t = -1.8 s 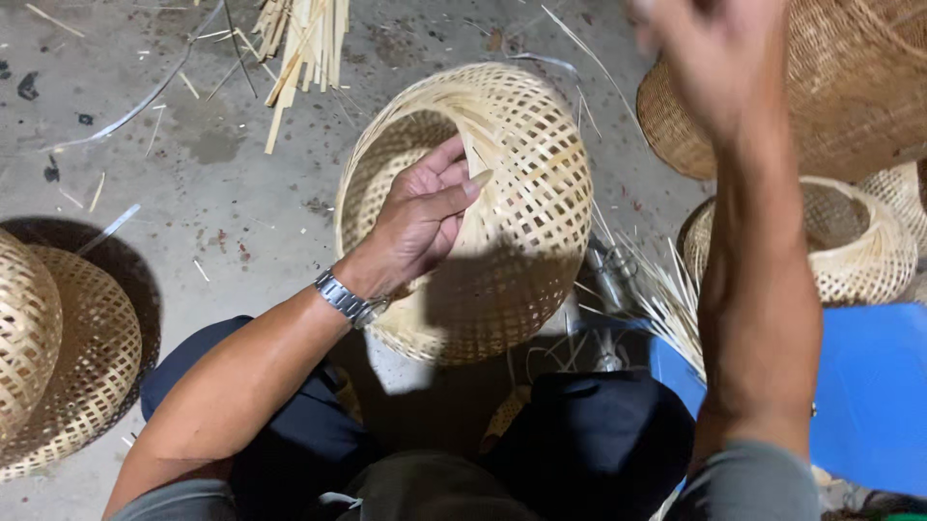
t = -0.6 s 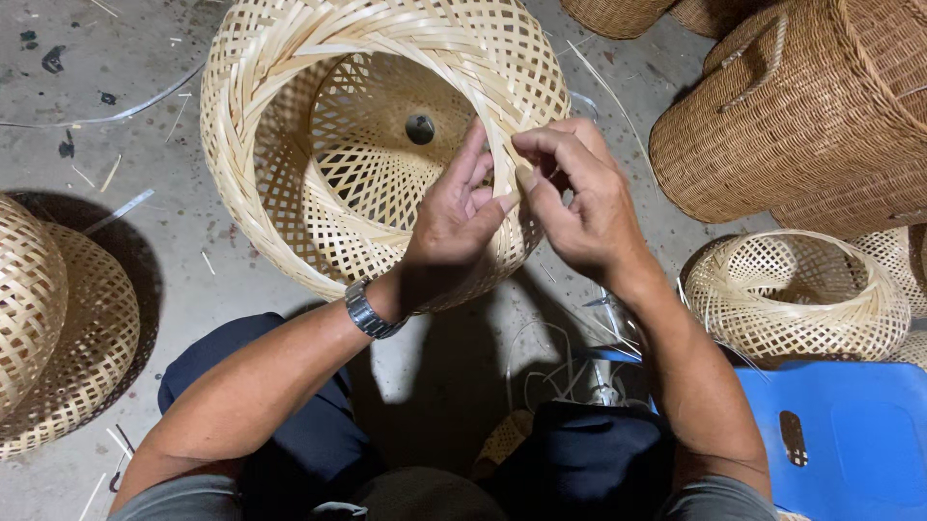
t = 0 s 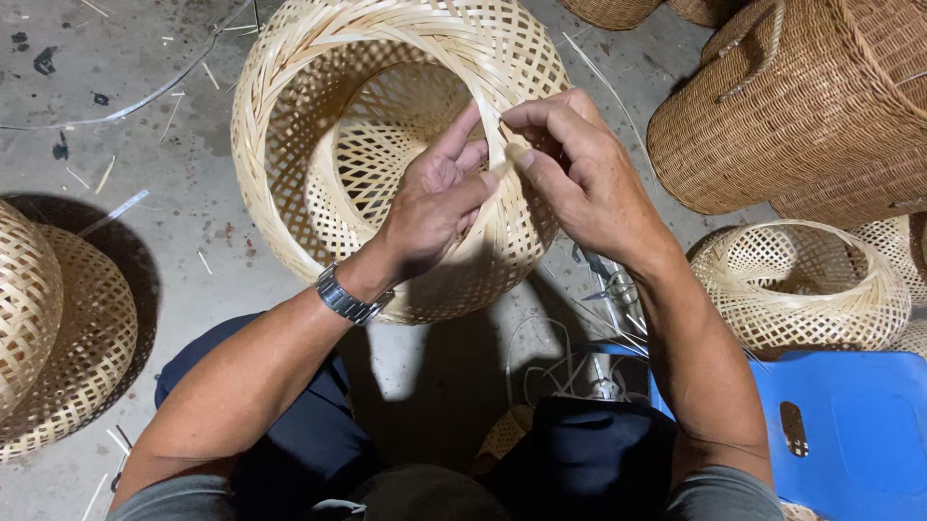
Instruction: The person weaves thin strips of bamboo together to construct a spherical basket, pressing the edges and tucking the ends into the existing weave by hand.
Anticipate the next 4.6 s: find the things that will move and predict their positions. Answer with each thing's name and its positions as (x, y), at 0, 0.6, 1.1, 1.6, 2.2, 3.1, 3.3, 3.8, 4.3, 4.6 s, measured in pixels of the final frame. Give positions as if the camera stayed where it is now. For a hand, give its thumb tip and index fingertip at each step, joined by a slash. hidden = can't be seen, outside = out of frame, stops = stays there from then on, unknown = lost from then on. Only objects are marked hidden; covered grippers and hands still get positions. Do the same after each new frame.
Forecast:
round woven bamboo basket: (400, 152) (390, 130) (392, 134) (405, 143) (411, 146) (406, 144) (402, 142) (409, 145) (439, 132) (440, 142)
left hand: (496, 184)/(475, 94) (499, 195)/(472, 97) (508, 207)/(490, 107) (515, 215)/(502, 115) (514, 219)/(502, 118) (503, 210)/(493, 108) (503, 211)/(492, 113) (503, 215)/(501, 113) (500, 204)/(497, 96) (497, 194)/(495, 93)
right hand: (520, 154)/(513, 120) (512, 152)/(521, 131) (530, 175)/(524, 134) (544, 181)/(534, 157) (544, 196)/(532, 173) (530, 187)/(531, 156) (537, 197)/(528, 160) (518, 189)/(519, 167) (602, 161)/(646, 97) (579, 168)/(606, 109)

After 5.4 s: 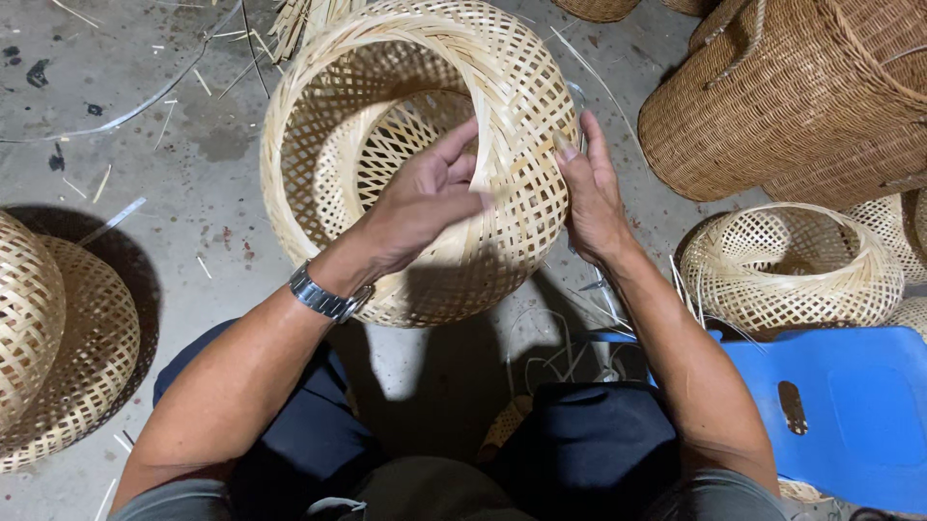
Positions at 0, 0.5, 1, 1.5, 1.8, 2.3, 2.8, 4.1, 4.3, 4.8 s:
round woven bamboo basket: (420, 162) (424, 125) (423, 126) (413, 141) (423, 134) (446, 117) (440, 114) (419, 83) (410, 82) (438, 86)
left hand: (493, 194)/(482, 117) (500, 216)/(484, 104) (496, 209)/(485, 106) (469, 213)/(482, 105) (473, 209)/(485, 101) (473, 219)/(459, 108) (466, 220)/(454, 112) (488, 216)/(500, 160) (487, 230)/(506, 181) (475, 241)/(514, 196)
right hand: (565, 149)/(584, 112) (571, 160)/(600, 102) (568, 159)/(593, 106) (563, 161)/(581, 108) (560, 156)/(591, 110) (557, 154)/(613, 110) (543, 164)/(601, 116) (563, 162)/(644, 77) (523, 149)/(639, 53) (559, 169)/(632, 81)

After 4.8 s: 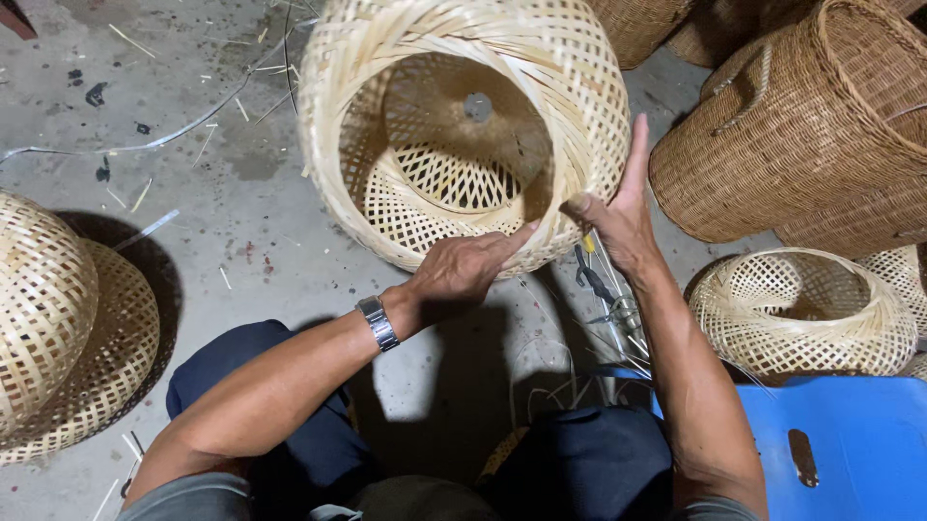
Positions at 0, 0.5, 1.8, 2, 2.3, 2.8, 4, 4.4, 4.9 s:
round woven bamboo basket: (465, 119) (460, 140) (460, 250) (458, 271) (466, 227) (421, 177) (424, 219) (443, 228) (431, 214)
left hand: (493, 264)/(532, 223) (506, 260)/(526, 223) (407, 208)/(403, 121) (414, 220)/(423, 135) (401, 132)/(388, 118) (445, 153)/(474, 131) (492, 228)/(519, 217) (503, 233)/(532, 224) (514, 242)/(539, 236)
right hand: (575, 200)/(650, 120) (576, 201)/(639, 134) (585, 258)/(605, 139) (565, 265)/(562, 156) (562, 227)/(584, 152) (521, 233)/(563, 168) (522, 277)/(533, 246) (530, 275)/(543, 248) (526, 263)/(550, 249)

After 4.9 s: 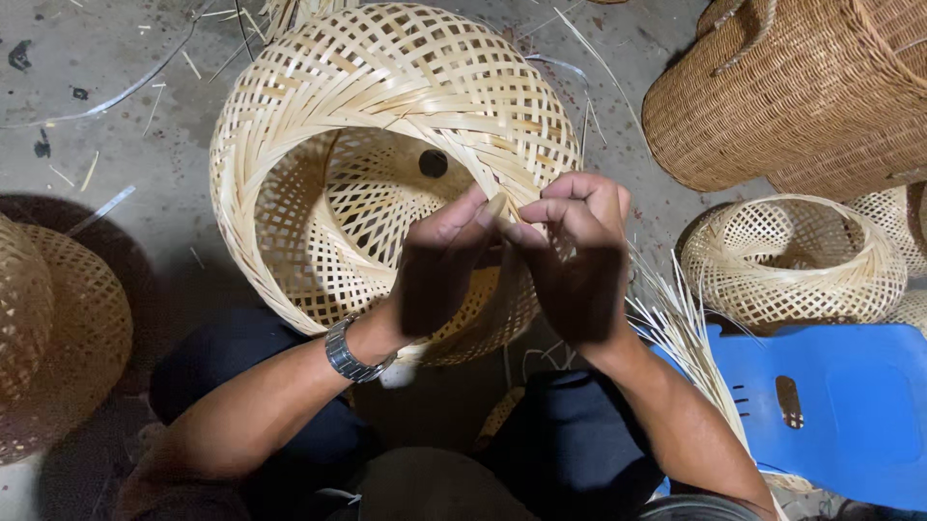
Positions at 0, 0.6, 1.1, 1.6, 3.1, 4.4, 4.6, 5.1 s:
round woven bamboo basket: (397, 182) (413, 192) (422, 208) (401, 207) (401, 204) (403, 202) (392, 193) (389, 171)
left hand: (491, 209)/(519, 200) (480, 207)/(508, 181) (465, 200)/(496, 180) (482, 215)/(498, 179) (495, 219)/(501, 175) (475, 208)/(492, 163) (485, 207)/(492, 160) (492, 221)/(500, 164)
right hand: (506, 231)/(531, 214) (519, 215)/(537, 217) (513, 216)/(524, 204) (500, 231)/(499, 196) (509, 242)/(503, 199) (501, 254)/(495, 215) (514, 251)/(505, 215) (520, 252)/(513, 206)

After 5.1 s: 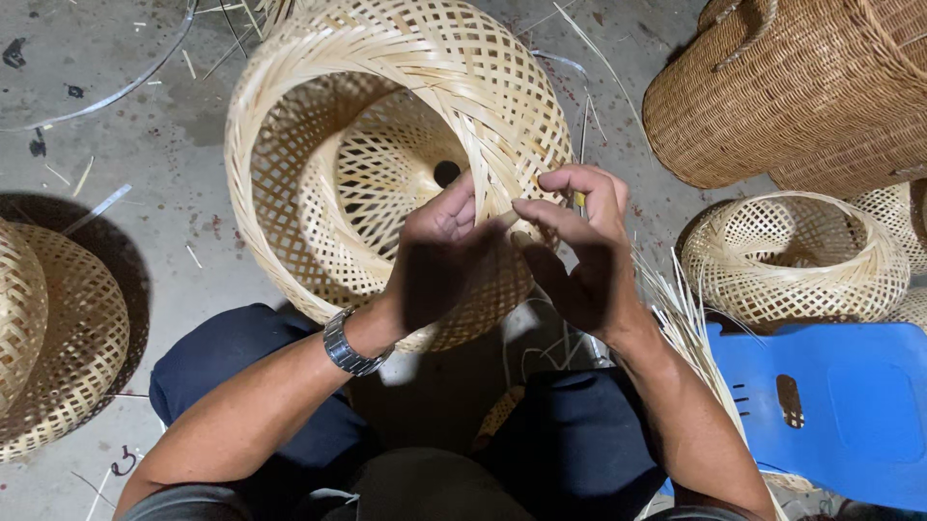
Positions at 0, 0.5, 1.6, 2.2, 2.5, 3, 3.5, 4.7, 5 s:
round woven bamboo basket: (400, 172) (427, 209) (388, 177) (404, 184) (400, 185) (410, 199) (392, 201) (406, 206) (407, 206)
left hand: (502, 222)/(511, 165) (486, 200)/(513, 159) (494, 204)/(502, 154) (491, 222)/(530, 177) (516, 236)/(532, 178) (508, 239)/(529, 174) (484, 227)/(496, 167) (437, 209)/(453, 176) (443, 218)/(450, 178)
right hand: (530, 254)/(523, 207) (512, 261)/(521, 218) (511, 253)/(516, 213) (512, 235)/(538, 213) (516, 232)/(542, 225) (517, 226)/(529, 204) (493, 217)/(487, 201) (465, 233)/(469, 229) (466, 239)/(468, 226)

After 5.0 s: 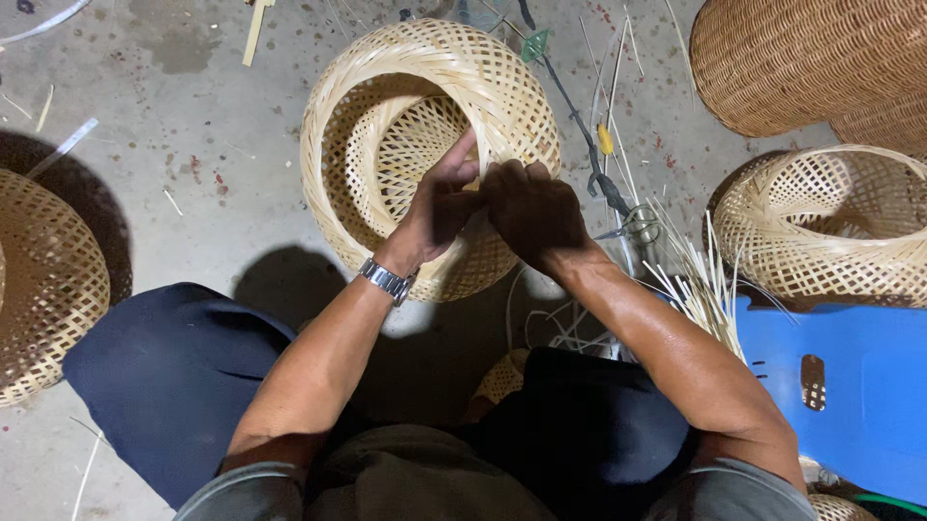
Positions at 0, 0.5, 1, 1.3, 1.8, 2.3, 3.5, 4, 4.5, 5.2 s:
round woven bamboo basket: (430, 158) (426, 159) (424, 158) (423, 160) (422, 162) (426, 163) (426, 171) (430, 171) (436, 170) (480, 163)
left hand: (471, 173)/(479, 127) (493, 196)/(477, 126) (493, 189)/(477, 113) (494, 189)/(474, 115) (496, 189)/(474, 117) (498, 193)/(481, 121) (488, 176)/(506, 173) (479, 183)/(504, 185) (510, 216)/(518, 194) (401, 150)/(349, 122)
right hand: (494, 198)/(498, 184) (496, 196)/(493, 181) (503, 189)/(492, 163) (507, 189)/(497, 160) (508, 187)/(501, 157) (505, 188)/(499, 160) (518, 190)/(518, 142) (496, 199)/(511, 145) (501, 165)/(535, 107) (573, 148)/(606, 107)

